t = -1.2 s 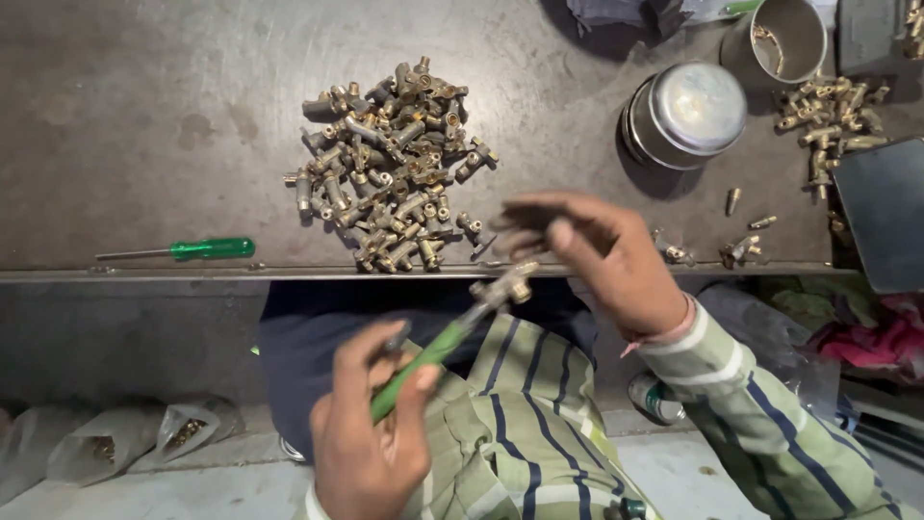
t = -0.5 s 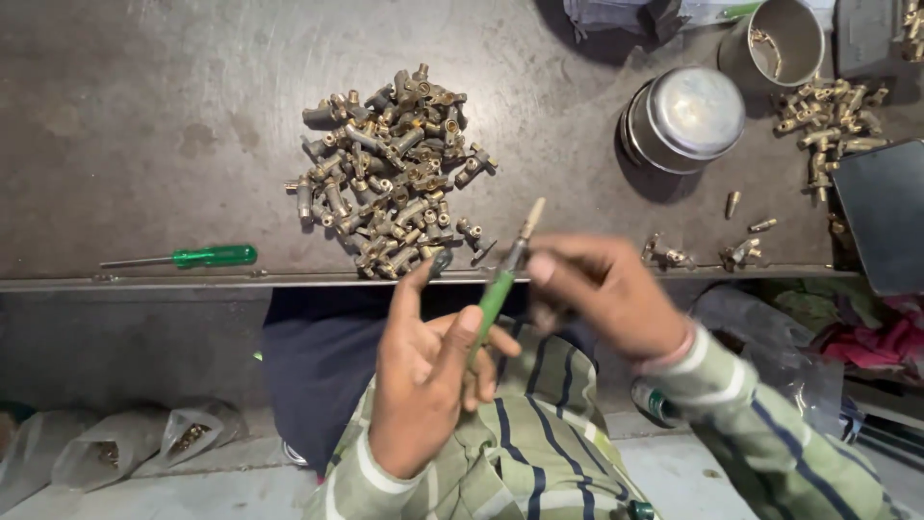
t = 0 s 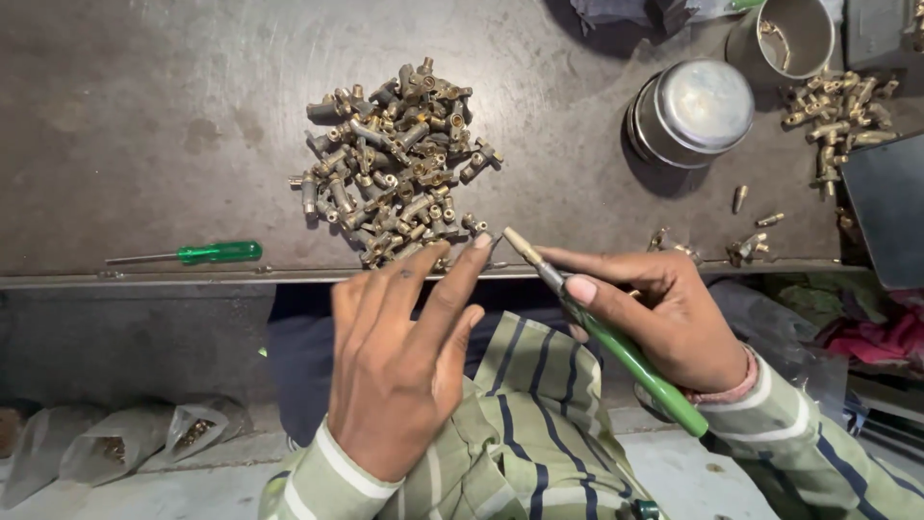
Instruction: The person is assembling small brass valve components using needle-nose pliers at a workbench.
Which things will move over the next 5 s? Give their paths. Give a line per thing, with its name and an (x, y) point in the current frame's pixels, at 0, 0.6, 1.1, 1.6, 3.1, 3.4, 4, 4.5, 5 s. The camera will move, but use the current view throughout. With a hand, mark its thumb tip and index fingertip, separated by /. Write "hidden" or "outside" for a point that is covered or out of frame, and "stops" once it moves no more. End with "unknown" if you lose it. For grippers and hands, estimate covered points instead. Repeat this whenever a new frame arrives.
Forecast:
green-handled needle-nose pliers: (618, 348) (616, 353) (444, 276) (477, 297) (447, 257) (475, 267) (469, 284) (444, 293) (442, 275)
brass valve body: hidden hidden (543, 233) (572, 226) (508, 187) (528, 189) (540, 206) (533, 217) hidden
small tapered brass valve plug: (520, 244) (520, 254) (507, 186) hidden hidden hidden hidden hidden hidden
left hand: (474, 317)/(476, 236) (447, 322)/(503, 239) (433, 303)/(404, 261) (442, 312)/(434, 260) (428, 271)/(408, 225) (446, 281)/(432, 242) (450, 296)/(432, 247) (431, 300)/(405, 247) (429, 291)/(398, 249)
right hand: (576, 289)/(546, 253) (574, 287)/(535, 261) (555, 212)/(525, 194) (591, 220)/(555, 179) (538, 177)/(511, 146) (549, 174)/(528, 161) (559, 188)/(517, 167) (553, 213)/(534, 203) outside

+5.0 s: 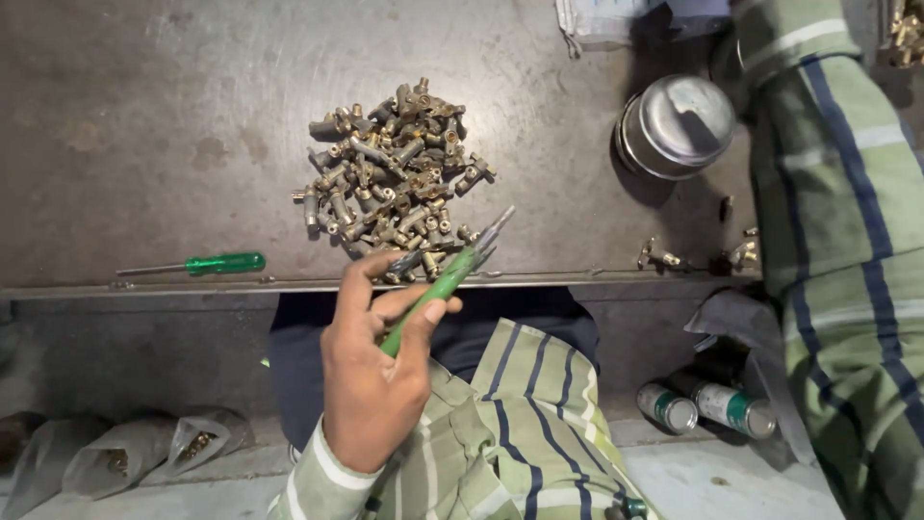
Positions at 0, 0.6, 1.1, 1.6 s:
green-handled needle-nose pliers: (445, 285) (421, 296) (418, 296) (409, 298)
left hand: (433, 299)/(404, 259) (408, 318)/(376, 283) (406, 315)/(373, 279) (399, 318)/(364, 284)
right hand: (694, 20)/(688, 11) (665, 24)/(664, 17) (604, 63)/(607, 41) (608, 36)/(614, 27)

